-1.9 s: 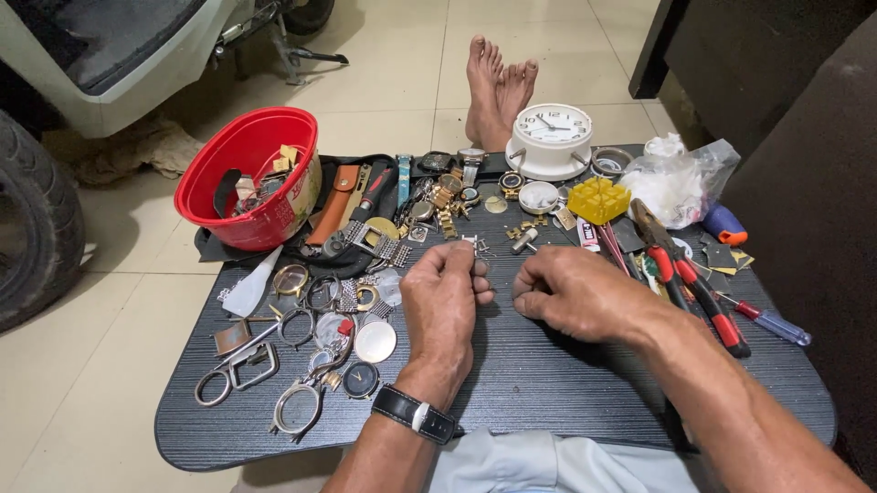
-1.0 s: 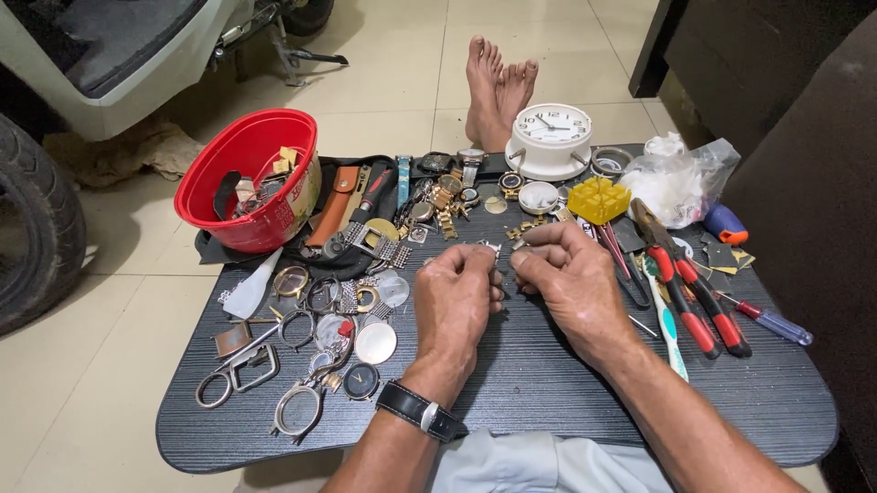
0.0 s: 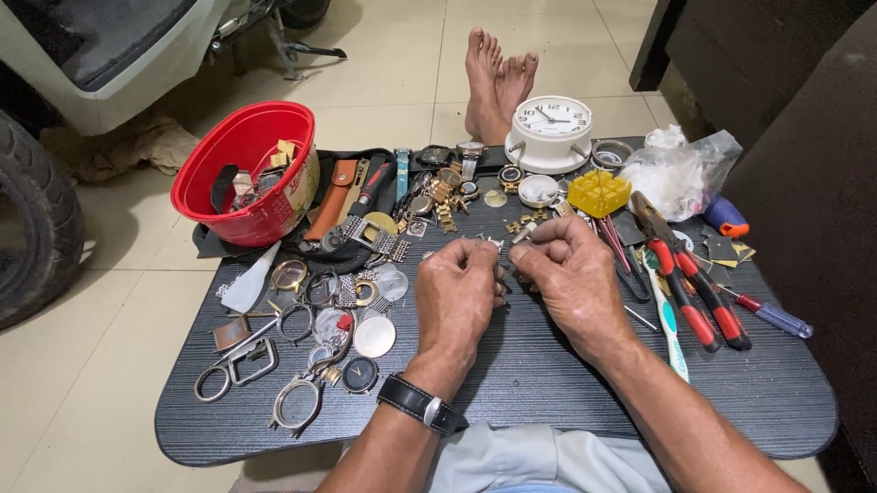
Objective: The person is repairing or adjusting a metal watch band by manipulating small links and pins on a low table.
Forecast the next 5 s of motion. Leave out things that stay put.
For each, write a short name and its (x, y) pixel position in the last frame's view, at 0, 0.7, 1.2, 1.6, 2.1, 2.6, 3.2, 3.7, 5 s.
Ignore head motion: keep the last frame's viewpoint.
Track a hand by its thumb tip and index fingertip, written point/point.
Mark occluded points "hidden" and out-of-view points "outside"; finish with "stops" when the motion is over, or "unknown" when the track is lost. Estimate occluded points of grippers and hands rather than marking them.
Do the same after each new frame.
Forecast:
right hand: (516, 253)/(537, 238) (516, 262)/(499, 239) (521, 263)/(504, 246) (525, 262)/(504, 231) (527, 249)/(522, 238) (511, 254)/(523, 235) (517, 250)/(522, 231) (522, 248)/(531, 226) (522, 242)/(530, 227)

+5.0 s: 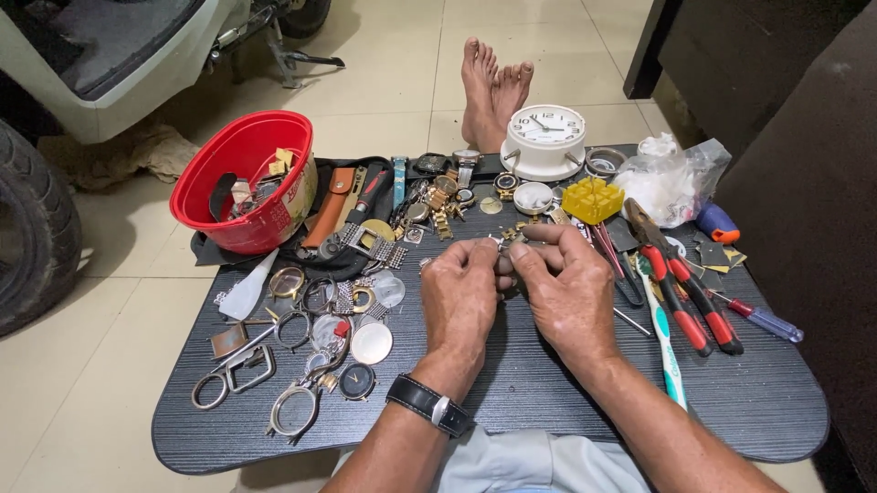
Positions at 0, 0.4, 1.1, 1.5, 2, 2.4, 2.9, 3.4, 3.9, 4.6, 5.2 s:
silver metal watch band piece: (499, 242) (499, 243) (499, 244) (494, 241) (495, 241) (491, 241) (492, 240) (494, 241) (495, 243) (502, 253) (502, 265)
right hand: (517, 248)/(525, 232) (517, 249)/(525, 236) (516, 255)/(527, 239) (518, 256)/(515, 233) (515, 243)/(519, 239) (496, 259)/(493, 257) (517, 251)/(508, 259) (512, 251)/(506, 259) (515, 254)/(506, 261) (508, 252)/(510, 236) (509, 261)/(504, 262)

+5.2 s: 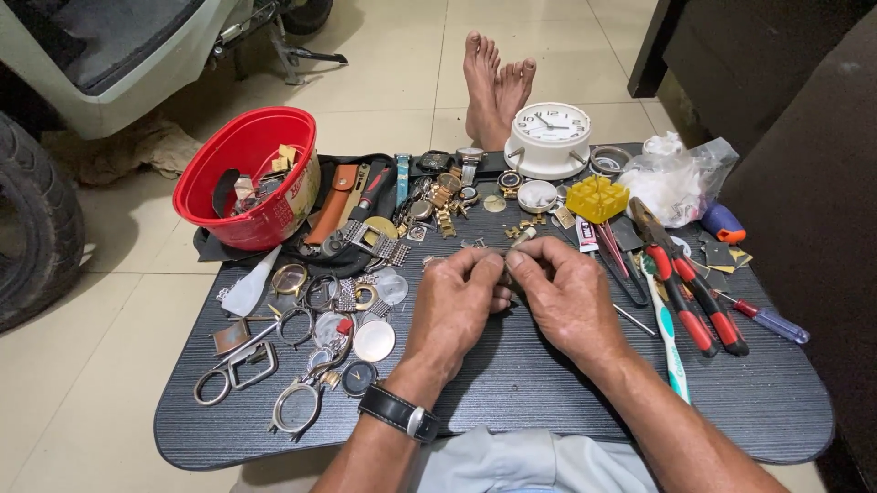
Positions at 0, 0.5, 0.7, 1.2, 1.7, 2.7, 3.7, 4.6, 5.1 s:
silver metal watch band piece: (504, 263) (516, 273) (521, 283) (517, 283) (513, 280) (513, 282) (516, 281) (505, 267) (513, 267)
small watchmaker's hammer: (632, 318) (632, 318) (632, 318) (538, 241) (540, 271) (544, 267) (543, 266) (550, 264) (651, 346)
left hand: (493, 261)/(505, 263) (505, 283)/(516, 277) (507, 287)/(510, 280) (515, 293)/(515, 285) (508, 289)/(506, 287) (510, 293)/(504, 284) (509, 291)/(504, 288) (502, 273)/(501, 269) (506, 279)/(509, 263)
right hand: (511, 259)/(506, 260) (529, 273)/(519, 272) (562, 254)/(552, 249) (563, 260)/(567, 267) (564, 292)/(563, 293) (567, 292)/(567, 290) (564, 290)/(564, 287) (565, 279)/(559, 269) (523, 271)/(520, 259)

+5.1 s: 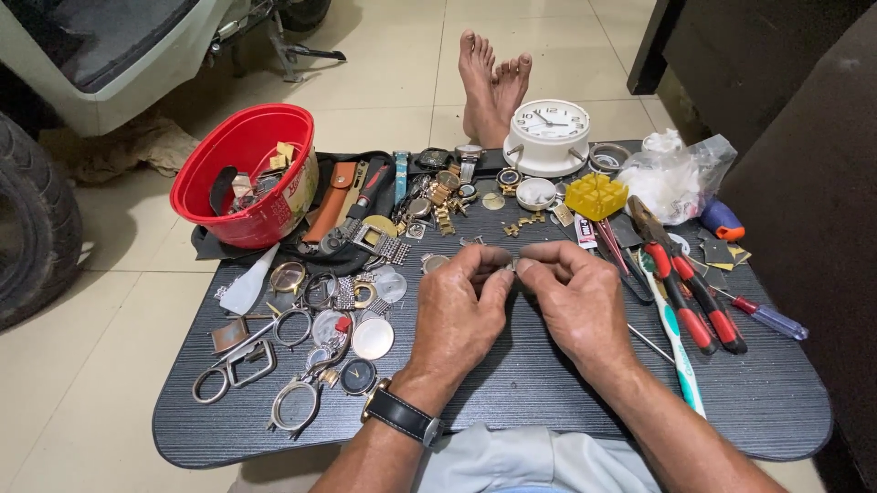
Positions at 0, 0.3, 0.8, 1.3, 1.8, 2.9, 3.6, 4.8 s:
silver metal watch band piece: (513, 264) (519, 270) (515, 274) (513, 276) (514, 277) (509, 261) (490, 269) (492, 263)
small watchmaker's hammer: (648, 342) (648, 342) (551, 263) (531, 270) (535, 265) (564, 237) (635, 311) (635, 311)
left hand: (505, 277)/(509, 261) (508, 274)/(514, 271) (508, 287)/(507, 277) (508, 287)/(501, 285) (508, 288)/(502, 287) (503, 269)/(502, 272) (471, 268)/(480, 268) (477, 269)/(485, 268)
right hand: (522, 269)/(520, 257) (533, 265)/(526, 259) (568, 280)/(578, 284) (547, 285)/(547, 289) (554, 278)/(555, 282) (555, 251)/(554, 255) (509, 251)/(495, 243) (503, 260)/(493, 247)

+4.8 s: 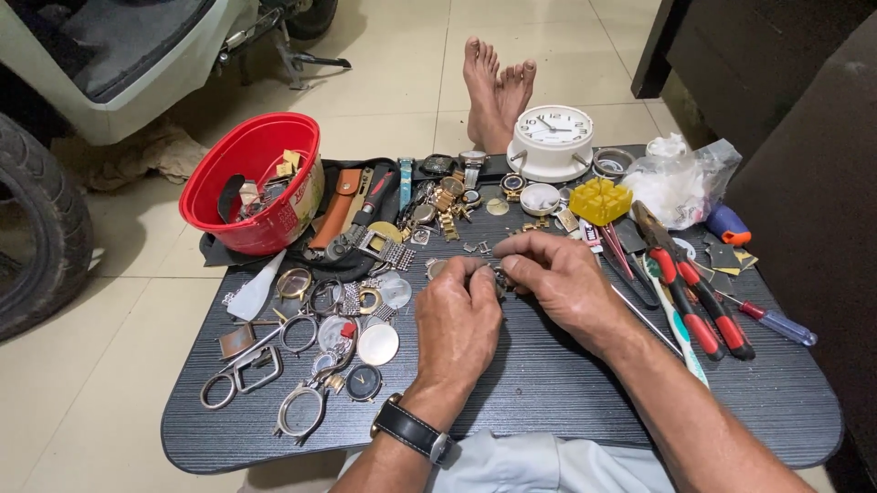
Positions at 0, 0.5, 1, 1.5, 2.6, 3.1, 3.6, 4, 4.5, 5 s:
silver metal watch band piece: (496, 268) (491, 263) (500, 267) (497, 268) (492, 271) (495, 271) (497, 272) (493, 261) (494, 265) (457, 258)
left hand: (480, 274)/(489, 273) (483, 274)/(495, 276) (487, 276)/(499, 282) (487, 275)/(495, 283) (474, 271)/(494, 282) (484, 279)/(492, 277) (480, 275)/(488, 272) (480, 273)/(487, 270) (485, 270)/(489, 267) (454, 266)/(464, 271)
right hand: (507, 265)/(497, 252) (498, 270)/(501, 249) (502, 262)/(513, 241) (502, 260)/(516, 240) (496, 273)/(497, 257) (502, 270)/(502, 248) (506, 262)/(506, 248) (501, 272)/(503, 254) (498, 280)/(501, 260) (514, 268)/(514, 255)

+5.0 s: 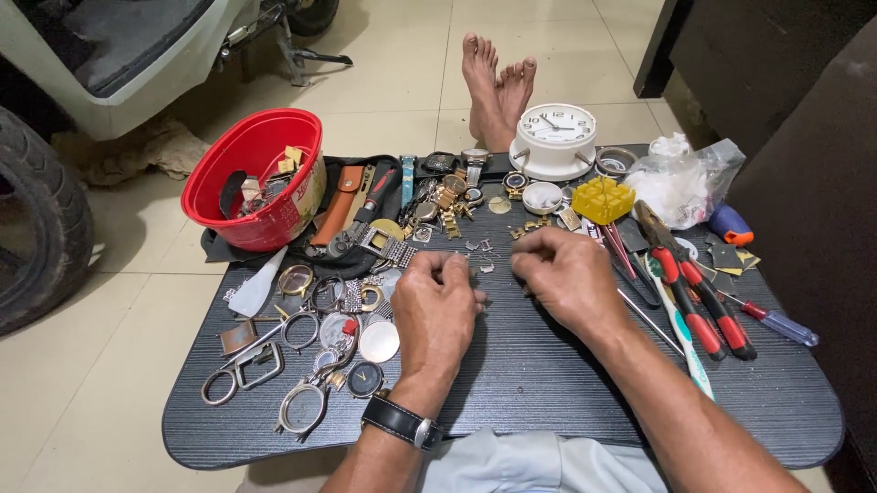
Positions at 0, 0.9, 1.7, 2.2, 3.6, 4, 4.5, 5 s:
silver metal watch band piece: (458, 255) (452, 250) (500, 255) (500, 257) (507, 269) stops
small watchmaker's hammer: (645, 318) (645, 318) (645, 318) (645, 318) (645, 318) (645, 318) (573, 241) (566, 250)
left hand: (455, 263)/(465, 268) (441, 258)/(447, 258) (489, 252)/(495, 256) (491, 255)/(498, 260) (497, 264)/(507, 271) (517, 286)/(519, 279) (502, 281)/(505, 271) (505, 287)/(503, 283)
right hand: (515, 266)/(515, 253) (496, 287)/(495, 282) (515, 264)/(509, 245) (507, 262)/(529, 238) (513, 267)/(515, 242) (516, 264)/(512, 249) (581, 257)/(587, 256) (582, 267)/(590, 279)

